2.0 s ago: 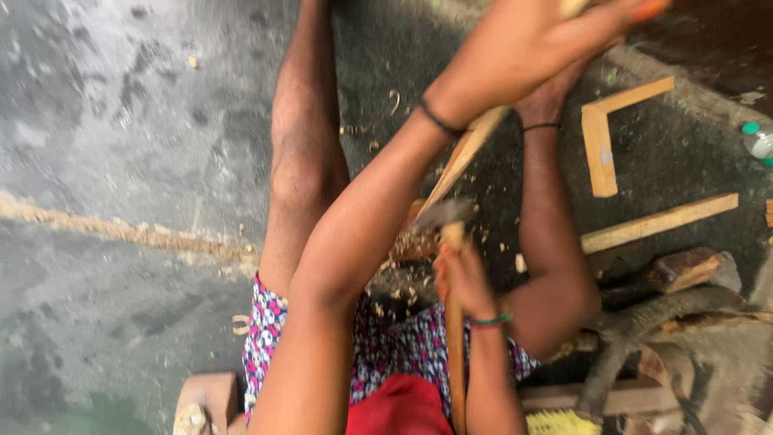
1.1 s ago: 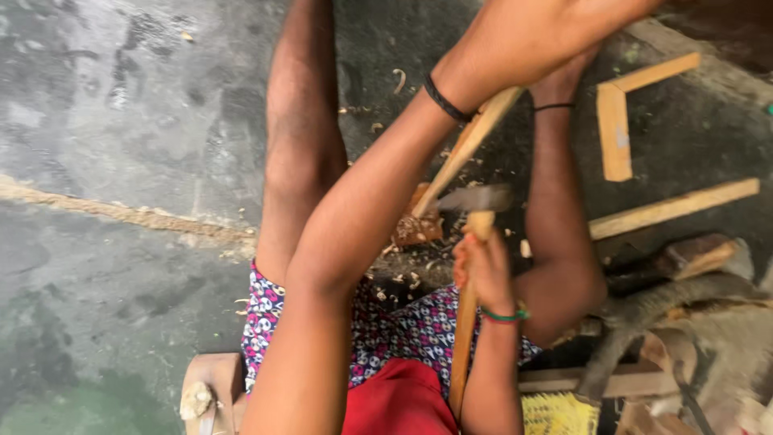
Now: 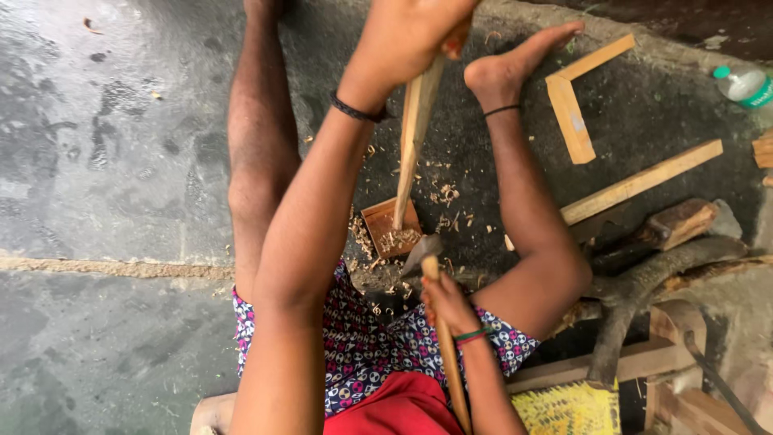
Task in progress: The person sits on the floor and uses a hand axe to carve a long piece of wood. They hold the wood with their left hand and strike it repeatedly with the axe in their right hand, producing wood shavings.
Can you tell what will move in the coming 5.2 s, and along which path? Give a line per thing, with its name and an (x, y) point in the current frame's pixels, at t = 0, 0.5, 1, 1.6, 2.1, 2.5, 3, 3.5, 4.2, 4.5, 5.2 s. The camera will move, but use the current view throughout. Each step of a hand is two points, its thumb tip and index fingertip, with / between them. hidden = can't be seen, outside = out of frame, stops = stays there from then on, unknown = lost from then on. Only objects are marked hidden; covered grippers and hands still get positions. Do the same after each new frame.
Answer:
hand axe with wooden handle: (435, 288) (434, 239) (427, 275) (434, 245) (442, 243) (444, 242) (447, 239) (449, 234) stops
long tapered piece of wood: (419, 103) (403, 62) (399, 69) (406, 30) (424, 54) (424, 65) (419, 69) (411, 64) (410, 72) (423, 62) (467, 45)
left hand: outside/(460, 35) outside outside outside outside outside outside/(451, 7) outside outside/(432, 3) outside outside
right hand: (423, 279)/(424, 280) (426, 230)/(423, 232) (419, 270)/(416, 271) (427, 249)/(424, 241) (431, 238)/(429, 236) (433, 237)/(432, 234) (436, 232)/(434, 229) stops

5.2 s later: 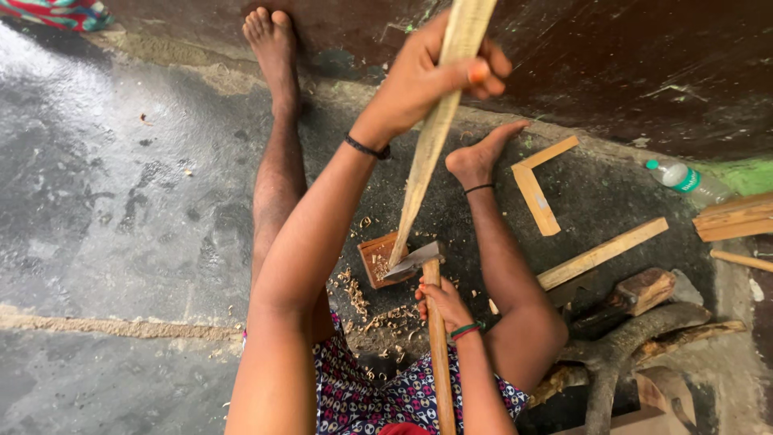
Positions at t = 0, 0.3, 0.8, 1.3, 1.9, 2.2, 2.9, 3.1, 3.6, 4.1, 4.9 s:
hand axe with wooden handle: (432, 290) (428, 290) (509, 280) (518, 289) (563, 302) (460, 269) (471, 276) (505, 289) (474, 276) (464, 279) (465, 274)
long tapered piece of wood: (440, 121) (443, 134) (443, 141) (452, 150) (452, 153) (450, 152) (462, 158) (459, 157) (466, 158) (463, 163) (455, 157)
left hand: (481, 68)/(484, 39) (510, 56)/(498, 57) (509, 65)/(505, 53) (532, 66)/(526, 27) (524, 72)/(519, 23) (531, 75)/(522, 13) (546, 70)/(537, 24) (547, 81)/(538, 30) (546, 80)/(537, 34) (563, 84)/(554, 58) (536, 66)/(529, 34)
right hand: (422, 286)/(421, 282) (417, 287)/(420, 283) (488, 274)/(488, 250) (499, 284)/(501, 249) (545, 290)/(549, 255) (452, 269)/(454, 251) (458, 270)/(458, 256) (489, 285)/(490, 261) (459, 269)/(459, 255) (448, 280)/(450, 271) (452, 271)/(453, 259)

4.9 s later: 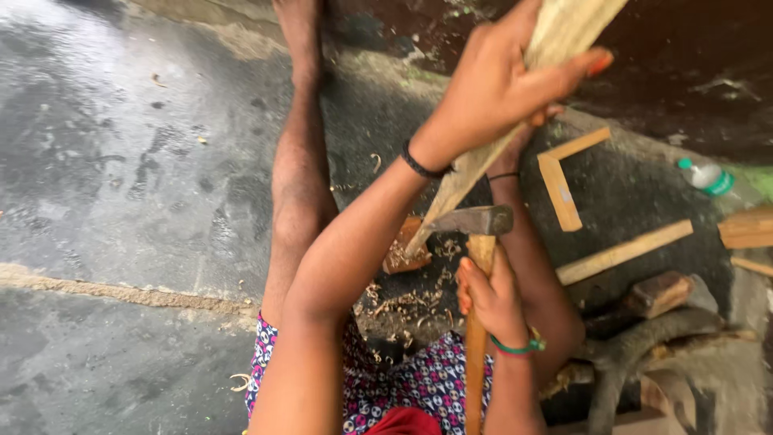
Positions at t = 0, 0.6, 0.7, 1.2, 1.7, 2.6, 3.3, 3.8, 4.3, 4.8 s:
hand axe with wooden handle: (481, 266) (456, 270) (463, 273) (475, 270) (573, 297) (489, 263) (475, 269) (450, 265) (477, 277) (498, 273)
long tapered piece of wood: (490, 147) (482, 148) (490, 149) (492, 154) (476, 145) (484, 150) (512, 138) (486, 125) (478, 129) (466, 123)
left hand: (595, 52)/(588, 14) (592, 59)/(607, 18) (585, 59)/(591, 4) (607, 52)/(610, 24) (584, 43)/(582, 18) (603, 46)/(603, 14) (607, 62)/outside (570, 55)/outside (550, 56)/(545, 3) (522, 41)/outside
right hand: (468, 262)/(468, 249) (447, 267)/(448, 262) (452, 268)/(453, 259) (462, 265)/(463, 260) (544, 297)/(545, 271) (474, 262)/(476, 248) (462, 263)/(462, 255) (440, 265)/(441, 258) (463, 274)/(458, 266) (480, 270)/(478, 253)

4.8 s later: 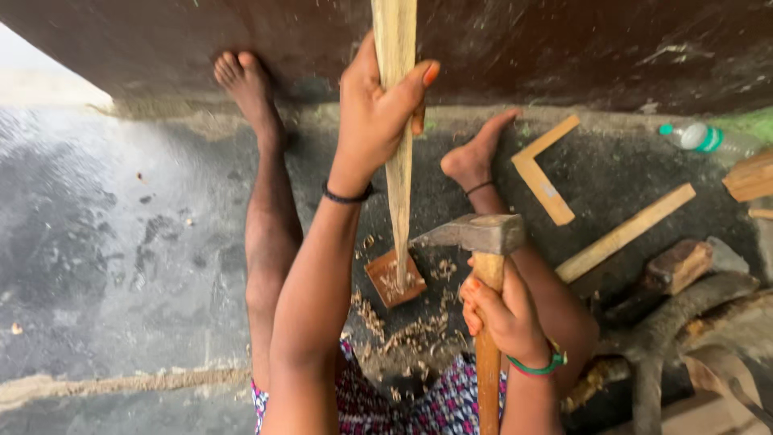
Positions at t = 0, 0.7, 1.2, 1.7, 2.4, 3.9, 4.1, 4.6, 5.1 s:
hand axe with wooden handle: (488, 284) (448, 297) (442, 286) (452, 279) (450, 283) (455, 278) (457, 279) (431, 274) (439, 272)
long tapered piece of wood: (400, 151) (374, 145) (369, 156) (328, 172) (258, 170) hidden (352, 158) (343, 131) (350, 140)
left hand: (427, 67)/(413, 24) (359, 46)/(357, 79) (332, 70)/(344, 98) (244, 72)/(250, 89) (196, 100)/(166, 95) unknown
right hand: (468, 283)/(466, 266) (436, 294)/(438, 294) (430, 276)/(431, 275) (439, 271)/(439, 269) (440, 271)/(438, 271) (442, 269)/(444, 269) (444, 270)/(446, 270) (419, 275)/(425, 266) (428, 270)/(431, 268)

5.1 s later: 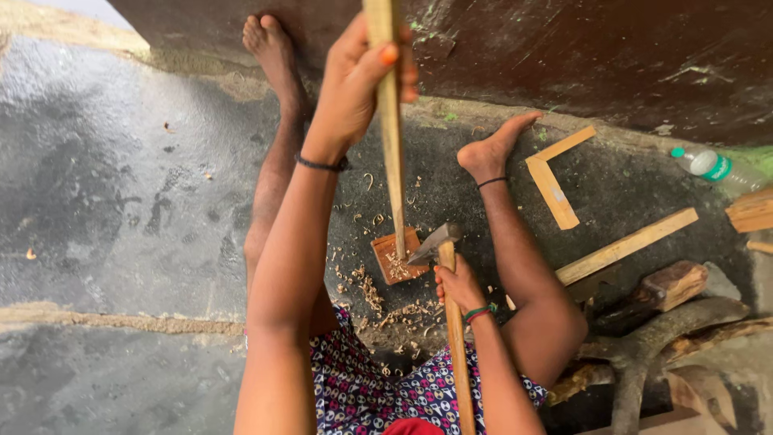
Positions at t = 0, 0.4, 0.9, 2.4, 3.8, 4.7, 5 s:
hand axe with wooden handle: (448, 272) (422, 280) (451, 282) (508, 272) (499, 289) (608, 328) (488, 285)
long tapered piece of wood: (390, 115) (429, 123) (436, 140) (464, 166) (465, 163) (479, 151) (464, 155)
left hand: (392, 46)/(402, 32) (462, 50)/outside (455, 9)/(446, 22) (503, 120)/(496, 91) (500, 121)/(495, 88) (513, 129)/(510, 97) (509, 129)/(503, 96)
right hand: (437, 268)/(440, 266) (408, 276)/(415, 270) (438, 271)/(436, 270) (504, 272)/(493, 253) (492, 286)/(484, 273) (601, 335)/(577, 280) (482, 290)/(474, 279)

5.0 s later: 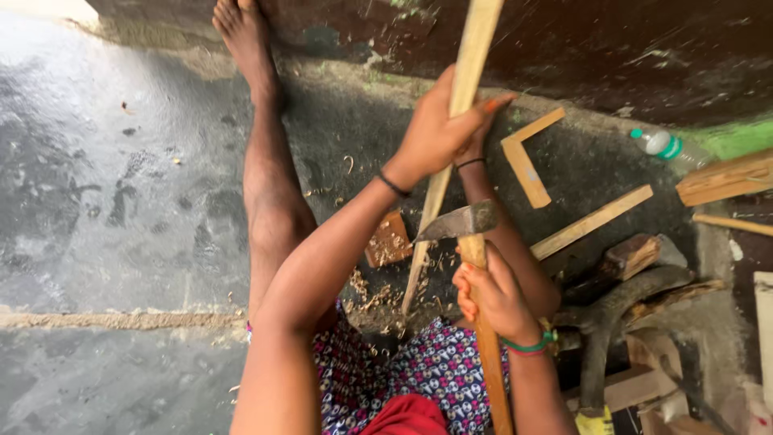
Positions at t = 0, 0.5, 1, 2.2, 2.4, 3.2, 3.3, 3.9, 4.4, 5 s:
hand axe with wooden handle: (476, 266) (565, 277) (581, 262) (472, 262) (600, 290) (573, 278) (493, 258) (575, 295) (546, 282) (501, 254)
long tapered piece of wood: (452, 139) (453, 115) (434, 107) (464, 101) (458, 92) (444, 102) (456, 101) (465, 99) stops
left hand: (497, 112)/(489, 79) (479, 120)/(474, 106) (467, 82)/(454, 64) (500, 82)/(492, 48) (496, 70)/(488, 37) (480, 87)/(472, 51) (486, 89)/(477, 55) (499, 84)/(492, 48) (503, 84)/(497, 39) (504, 82)/(492, 48)
right hand: (471, 272)/(461, 261) (549, 287)/(531, 265) (576, 270)/(553, 235) (464, 267)/(454, 260) (591, 296)/(565, 253) (557, 288)/(536, 256) (489, 267)/(476, 249) (561, 302)/(543, 263) (538, 289)/(521, 256) (497, 265)/(486, 246)

